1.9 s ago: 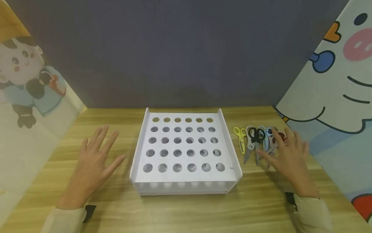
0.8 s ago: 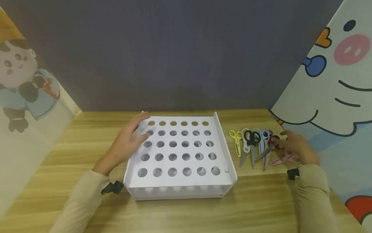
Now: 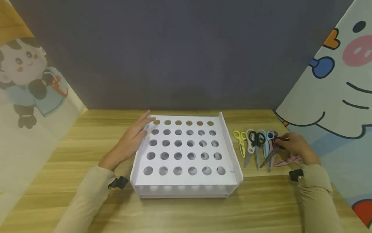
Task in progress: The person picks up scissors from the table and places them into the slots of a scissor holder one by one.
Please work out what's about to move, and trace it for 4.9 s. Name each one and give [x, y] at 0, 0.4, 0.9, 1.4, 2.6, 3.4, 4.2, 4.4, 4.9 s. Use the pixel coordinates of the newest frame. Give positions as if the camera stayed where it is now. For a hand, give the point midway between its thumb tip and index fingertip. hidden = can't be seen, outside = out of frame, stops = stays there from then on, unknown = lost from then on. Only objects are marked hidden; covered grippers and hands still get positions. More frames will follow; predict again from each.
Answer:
red-handled scissors: [276, 146] [276, 143] [279, 132] [277, 127] [267, 117] [247, 95] [218, 105] [215, 108] [212, 113]
right hand: [283, 141] [280, 134] [283, 121] [281, 115] [271, 105] [252, 80] [219, 93] [215, 98] [212, 106]

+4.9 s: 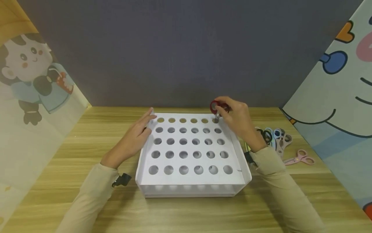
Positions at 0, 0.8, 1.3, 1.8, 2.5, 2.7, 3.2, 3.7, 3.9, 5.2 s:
right hand: [218, 104] [232, 112] [246, 112] [258, 116] [263, 129] [263, 131] [261, 134] [260, 134] [261, 135] [262, 121]

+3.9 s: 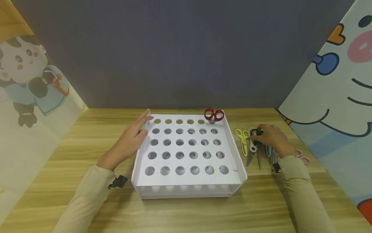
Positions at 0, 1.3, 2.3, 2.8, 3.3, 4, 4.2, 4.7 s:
black-handled scissors: [258, 143] [257, 133] [256, 119] [255, 112] [254, 107] [249, 91] [243, 88] [219, 86]
right hand: [257, 135] [258, 121] [260, 109] [262, 104] [260, 100] [256, 84] [250, 81] [223, 79]

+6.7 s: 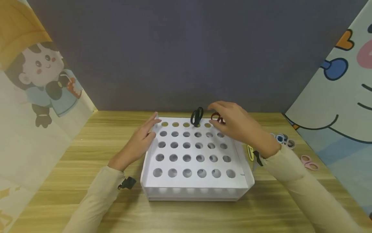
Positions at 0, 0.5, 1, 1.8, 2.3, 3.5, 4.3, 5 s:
light blue scissors: [278, 138] [278, 138] [278, 138] [278, 138] [272, 144] [272, 145] [268, 139] [268, 132]
right hand: [210, 116] [232, 118] [254, 117] [270, 125] [273, 136] [275, 137] [274, 130] [273, 123]

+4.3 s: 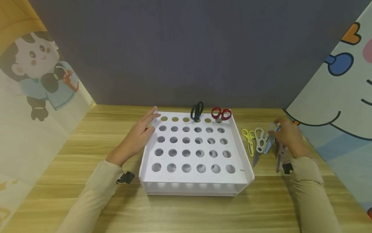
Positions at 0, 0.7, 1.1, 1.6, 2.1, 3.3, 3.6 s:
light blue scissors: [271, 136] [272, 128] [269, 125] [265, 117] [259, 112] [222, 101] hidden
right hand: [275, 127] [275, 119] [273, 114] [269, 109] [265, 104] [229, 93] unknown

